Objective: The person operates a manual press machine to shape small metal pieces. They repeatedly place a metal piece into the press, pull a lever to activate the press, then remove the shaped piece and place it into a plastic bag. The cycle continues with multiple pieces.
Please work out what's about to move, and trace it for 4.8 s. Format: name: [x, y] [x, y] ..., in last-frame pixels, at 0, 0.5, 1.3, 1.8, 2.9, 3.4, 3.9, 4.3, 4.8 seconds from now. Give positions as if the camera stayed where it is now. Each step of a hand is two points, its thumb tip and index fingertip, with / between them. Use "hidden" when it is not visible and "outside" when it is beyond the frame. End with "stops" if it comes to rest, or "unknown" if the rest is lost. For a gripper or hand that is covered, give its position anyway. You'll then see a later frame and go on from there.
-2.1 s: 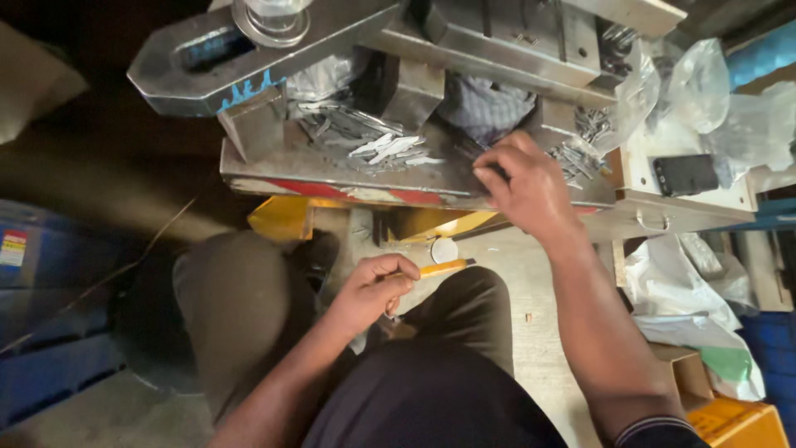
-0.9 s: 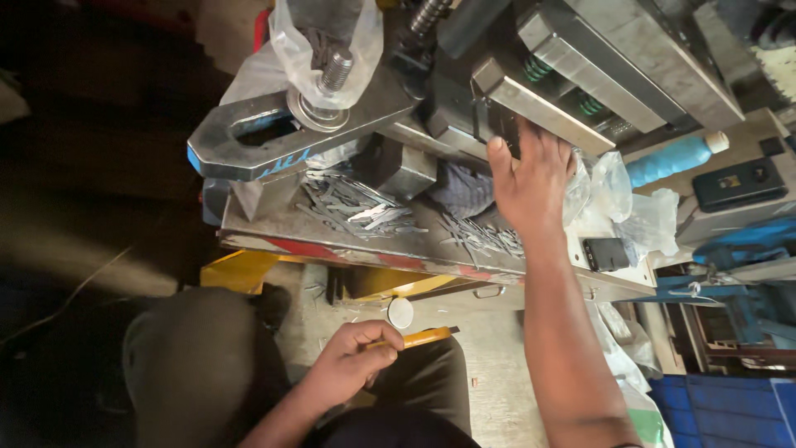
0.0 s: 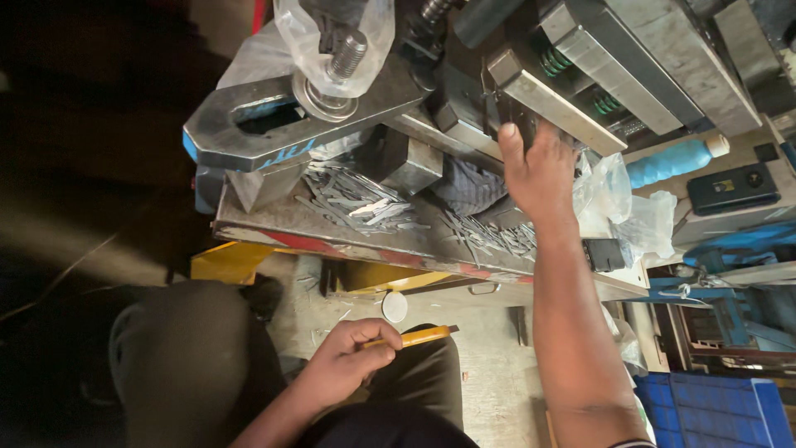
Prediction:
yellow flat hand tool: [420, 335] [423, 337] [419, 334] [396, 278] [429, 99] [423, 114] [448, 102] [462, 111] [449, 103]
left hand: [391, 355]/[397, 353] [391, 358]/[397, 357] [387, 353]/[394, 352] [353, 307]/[362, 301] [398, 112]/[404, 104] [384, 142]/[392, 134] [422, 109]/[427, 106] [424, 118]/[432, 111] [418, 108]/[426, 103]
right hand: [505, 129]/[538, 98] [493, 144]/[535, 102] [499, 140]/[533, 105] [481, 162]/[531, 119] [433, 141]/[460, 66] [440, 149]/[437, 102] [440, 146]/[455, 91] [438, 145]/[448, 103] [437, 144]/[455, 87]

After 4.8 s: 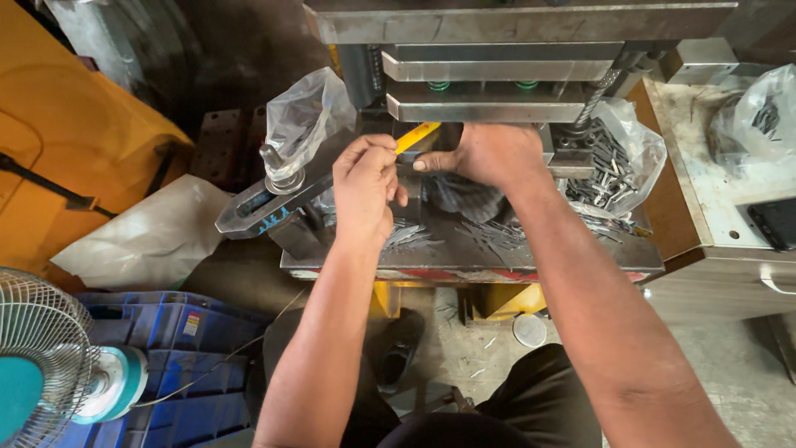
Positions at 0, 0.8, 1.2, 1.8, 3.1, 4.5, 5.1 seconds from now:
yellow flat hand tool: [414, 137] [416, 140] [413, 143] [432, 305] [470, 331] stops
left hand: [388, 152]/[393, 145] [389, 160]/[394, 153] [393, 168]/[396, 164] [399, 323]/[404, 320] [446, 342]/[454, 342] stops
right hand: [415, 172]/[430, 118] [416, 170]/[445, 106] [426, 172]/[450, 112] [441, 167]/[434, 134] [429, 175]/[448, 105] [437, 174]/[447, 96] [446, 164]/[472, 89]

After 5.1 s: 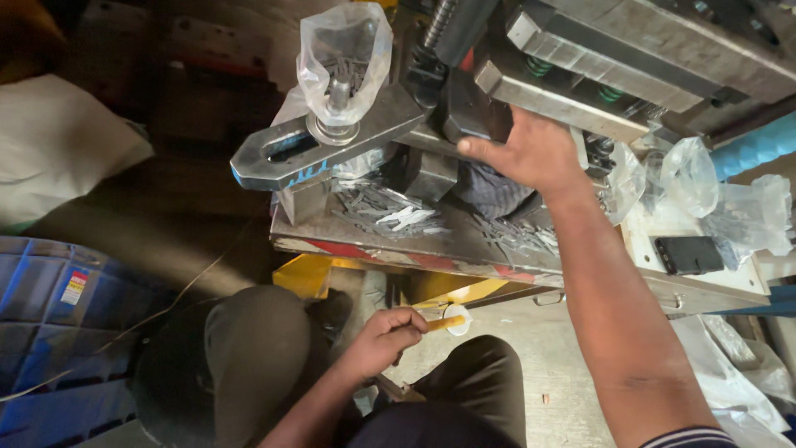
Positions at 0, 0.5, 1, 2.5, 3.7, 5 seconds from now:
yellow flat hand tool: [443, 324] [437, 321] [438, 325] [442, 327] [442, 329] [458, 331]
small thin metal strip: hidden [504, 190] [430, 233] hidden hidden hidden
small thin metal strip: hidden hidden hidden [474, 227] [499, 219] hidden
left hand: [419, 332]/[425, 331] [414, 333]/[420, 333] [415, 337]/[421, 337] [420, 339]/[426, 338] [418, 339]/[424, 339] [433, 347]/[439, 348]
right hand: [464, 151]/[505, 82] [484, 191]/[494, 173] [428, 238]/[441, 227] [476, 236]/[478, 224] [499, 224]/[501, 201] [487, 115]/[515, 88]

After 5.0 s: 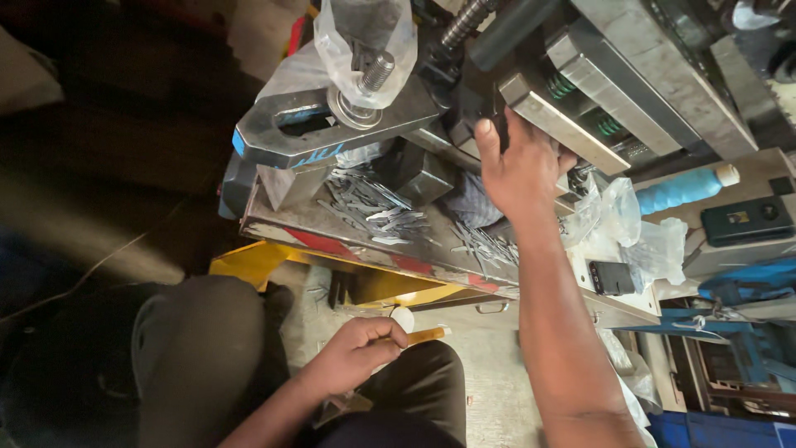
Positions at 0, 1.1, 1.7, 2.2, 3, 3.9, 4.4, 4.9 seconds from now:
yellow flat hand tool: [423, 336] [421, 335] [419, 344] [403, 334] [395, 326] [389, 326] [370, 340] [372, 350]
left hand: [397, 352]/[402, 353] [396, 354]/[402, 354] [391, 362]/[396, 362] [376, 346]/[379, 346] [369, 336]/[373, 334] [362, 337]/[367, 337] [343, 350]/[348, 348] [342, 360]/[347, 360]
right hand: [484, 126]/[509, 105] [496, 144]/[521, 111] [471, 177]/[516, 110] [457, 171]/[505, 96] [461, 162]/[509, 100] [481, 229]/[465, 245] [471, 236]/[464, 254] [469, 233]/[460, 249]

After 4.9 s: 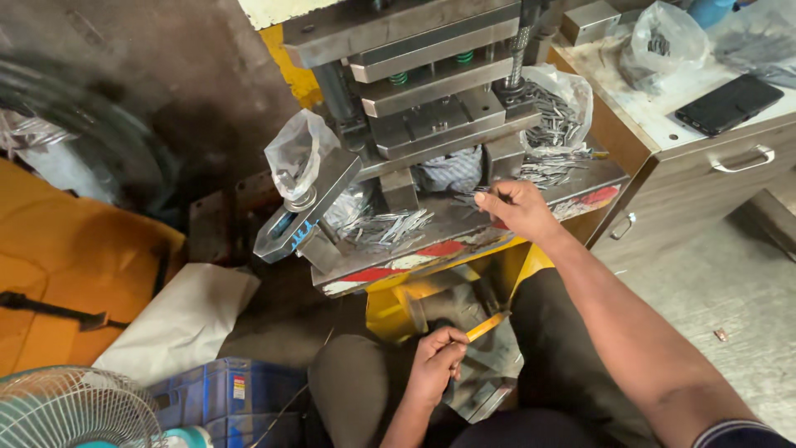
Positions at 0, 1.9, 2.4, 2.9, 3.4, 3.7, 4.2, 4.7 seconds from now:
yellow flat hand tool: [483, 327] [460, 298] [459, 302] [457, 306] [427, 280] [381, 166] [380, 144] [380, 165]
left hand: [462, 347]/[467, 345] [449, 326]/[454, 323] [448, 331]/[452, 327] [443, 337]/[447, 333] [414, 316]/[418, 309] [369, 204]/[375, 198] [367, 161]/[367, 156] [371, 195]/[372, 188]

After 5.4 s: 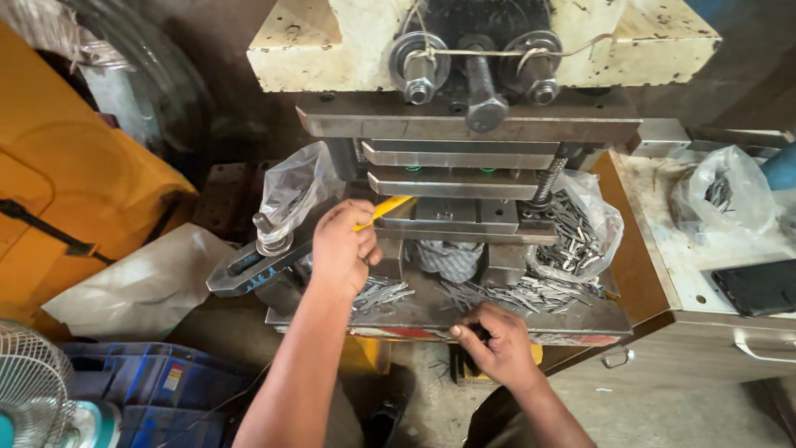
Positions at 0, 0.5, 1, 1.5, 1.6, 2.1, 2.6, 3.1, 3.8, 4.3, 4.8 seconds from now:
yellow flat hand tool: [387, 207] [394, 211] [379, 224] [457, 392] [459, 395] [459, 380] [455, 375] [449, 370] [451, 376] stops
left hand: [367, 215]/[370, 212] [371, 225]/[374, 220] [355, 253]/[356, 249] [424, 395]/[430, 394] [430, 396]/[436, 396] [437, 388]/[442, 389] [439, 380]/[445, 379] [435, 374]/[439, 374] [433, 383]/[441, 383] stops
right hand: [454, 329]/[464, 327] [455, 329]/[467, 327] [462, 328]/[472, 327] [397, 245]/[418, 189] [393, 233]/[414, 178] [399, 237]/[407, 203] [376, 221]/[377, 214] [327, 206]/[325, 191] [400, 232]/[423, 184] [424, 222]/[422, 217] [403, 240]/[407, 200]

